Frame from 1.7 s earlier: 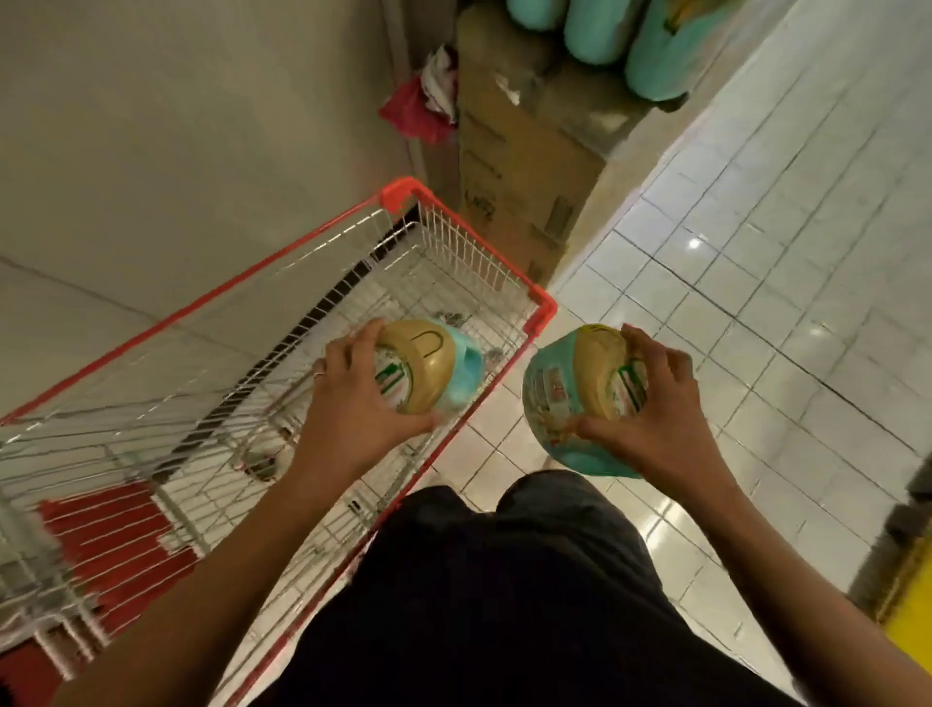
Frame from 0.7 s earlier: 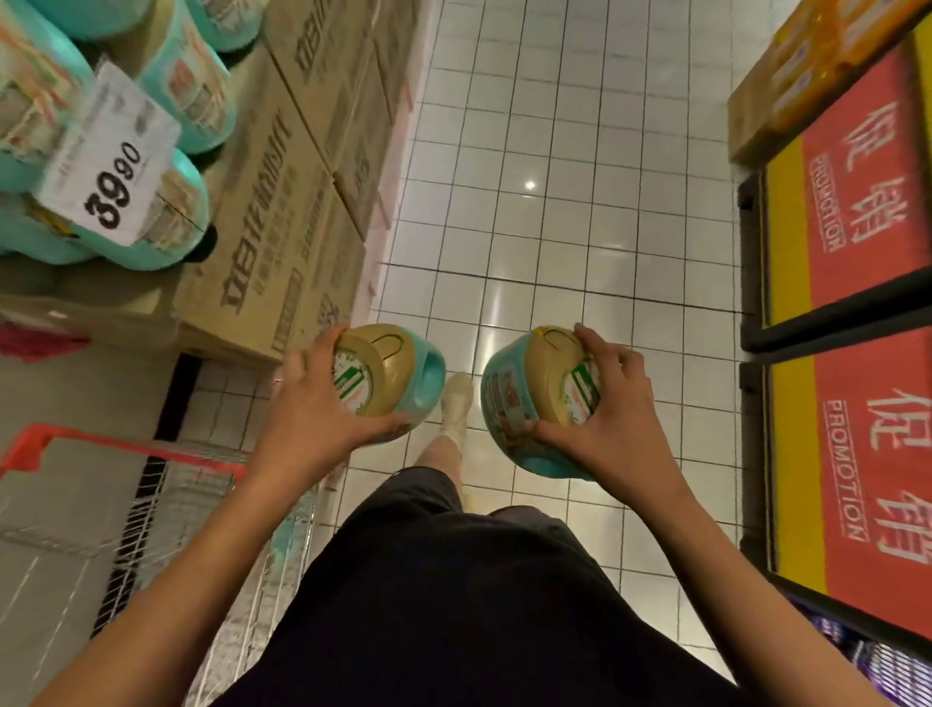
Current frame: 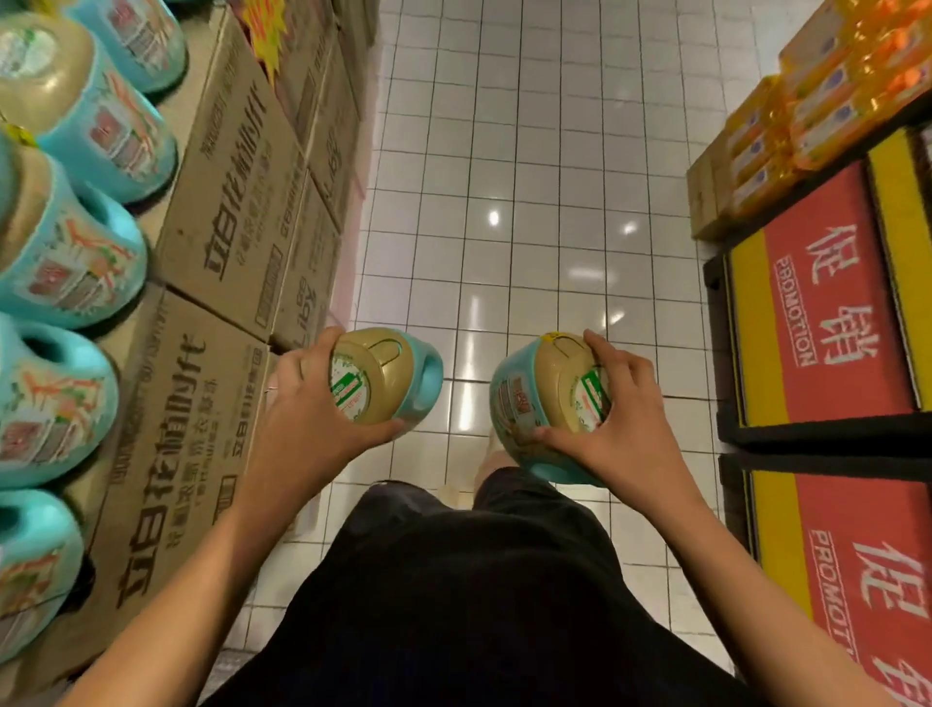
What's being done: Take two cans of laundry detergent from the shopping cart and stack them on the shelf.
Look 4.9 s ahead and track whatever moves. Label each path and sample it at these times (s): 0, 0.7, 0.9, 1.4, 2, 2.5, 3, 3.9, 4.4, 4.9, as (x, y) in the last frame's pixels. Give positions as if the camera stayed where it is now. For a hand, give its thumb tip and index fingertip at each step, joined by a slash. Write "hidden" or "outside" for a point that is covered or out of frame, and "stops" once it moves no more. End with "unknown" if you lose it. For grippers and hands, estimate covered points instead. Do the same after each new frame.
teal detergent bottle with gold lid: (550, 405) (450, 59) (374, 18) outside outside outside outside outside outside outside
teal detergent bottle with gold lid: (384, 379) (349, 161) (305, 137) (245, 126) (210, 124) outside outside outside outside outside
left hand: (409, 422)/(341, 324) (397, 147)/(290, 110) (348, 120)/(237, 83) (278, 85)/(164, 95) (254, 61)/(119, 102) outside outside outside outside outside
right hand: (537, 436)/(586, 331) (461, 69)/(439, 1) (388, 34)/outside outside outside outside outside outside outside outside

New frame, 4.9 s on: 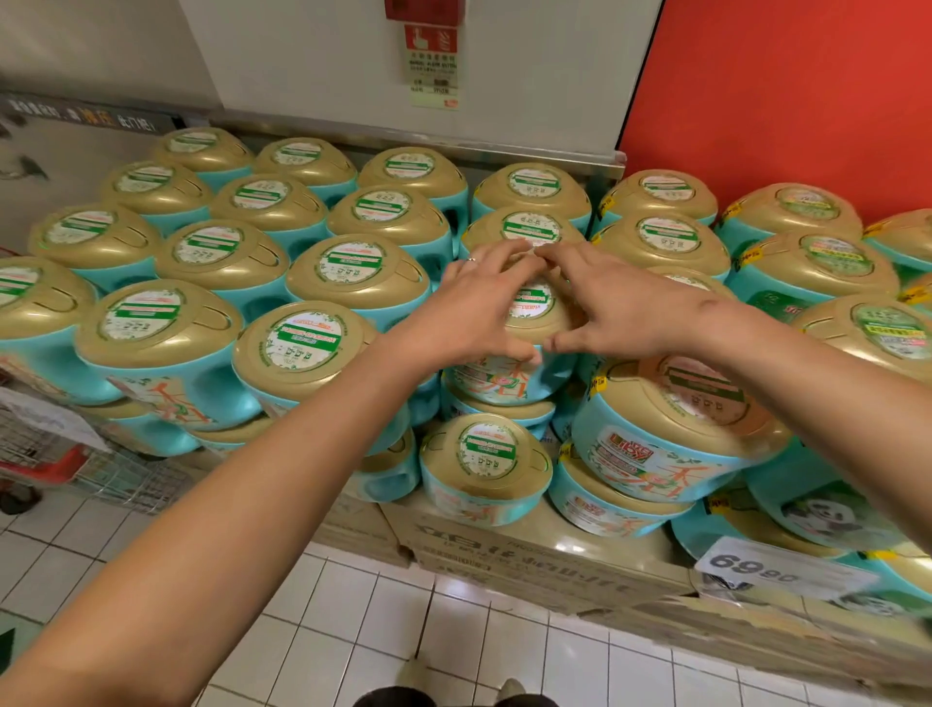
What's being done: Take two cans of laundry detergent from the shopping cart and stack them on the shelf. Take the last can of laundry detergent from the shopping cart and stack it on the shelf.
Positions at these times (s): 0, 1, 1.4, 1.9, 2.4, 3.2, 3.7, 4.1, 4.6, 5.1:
left hand: (540, 363)/(539, 262) (434, 352)/(448, 327) (347, 501)/(366, 485) (330, 656)/(349, 621) outside outside outside outside outside outside
right hand: (544, 353)/(542, 258) (588, 378)/(594, 363) (589, 552)/(581, 550) (584, 669)/(575, 667) outside outside outside outside outside outside

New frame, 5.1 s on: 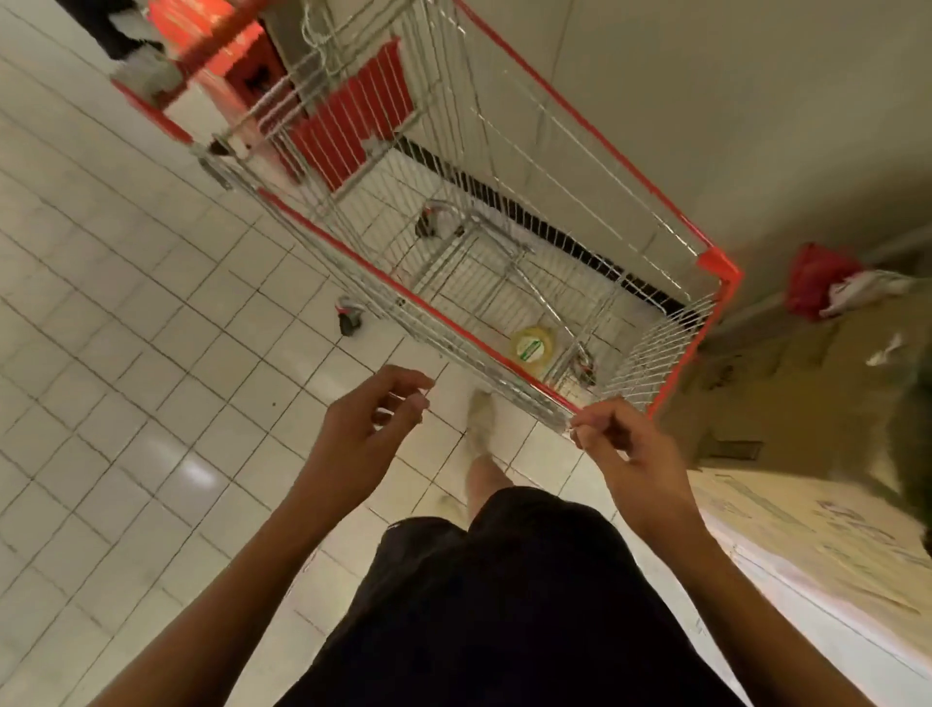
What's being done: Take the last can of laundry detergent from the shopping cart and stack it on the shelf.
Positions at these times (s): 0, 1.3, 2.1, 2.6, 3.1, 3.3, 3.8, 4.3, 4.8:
teal detergent bottle with gold lid: (532, 353) (535, 342) (534, 282) (593, 244) (603, 462) (605, 615) outside outside outside
right hand: (578, 431)/(575, 429) (506, 331)/(558, 343) (505, 283)/(567, 269) (552, 253)/(646, 225) (556, 440)/(692, 496) (559, 588)/(687, 690) outside outside outside

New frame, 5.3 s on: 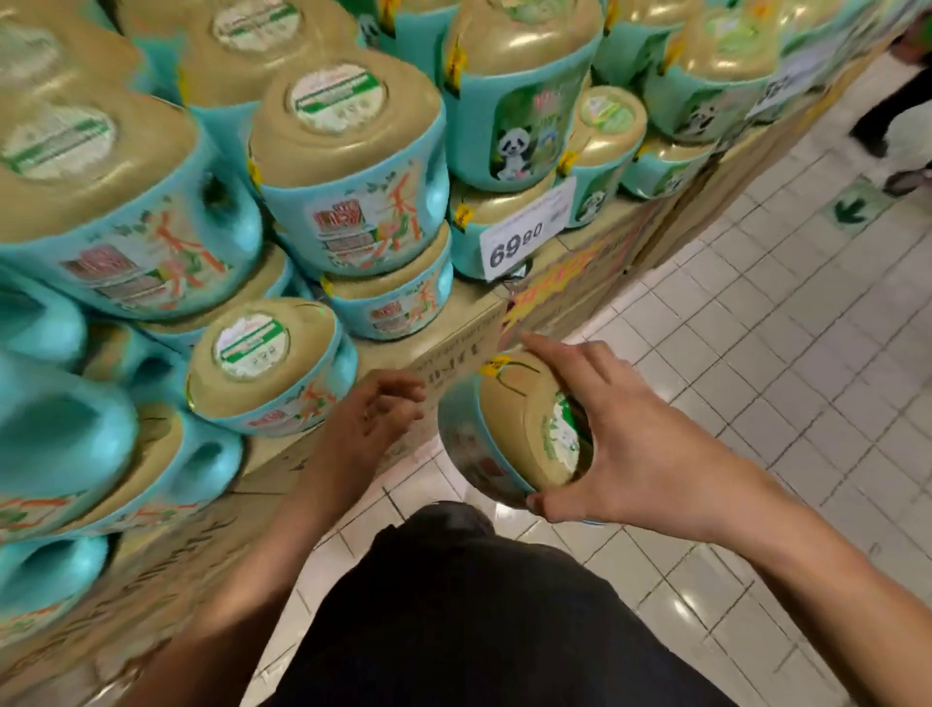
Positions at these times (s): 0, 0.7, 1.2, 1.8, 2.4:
teal detergent bottle with gold lid: (517, 430) (179, 296) (175, 298) (173, 302) (153, 274)
left hand: (412, 405)/(420, 383) (309, 360)/(149, 381) (276, 354)/(140, 389) (264, 358)/(138, 396) (202, 393)/(97, 384)
right hand: (528, 518)/(522, 332) (258, 338)/outside (221, 325)/(7, 269) (201, 325)/(1, 269) (195, 276)/(106, 221)

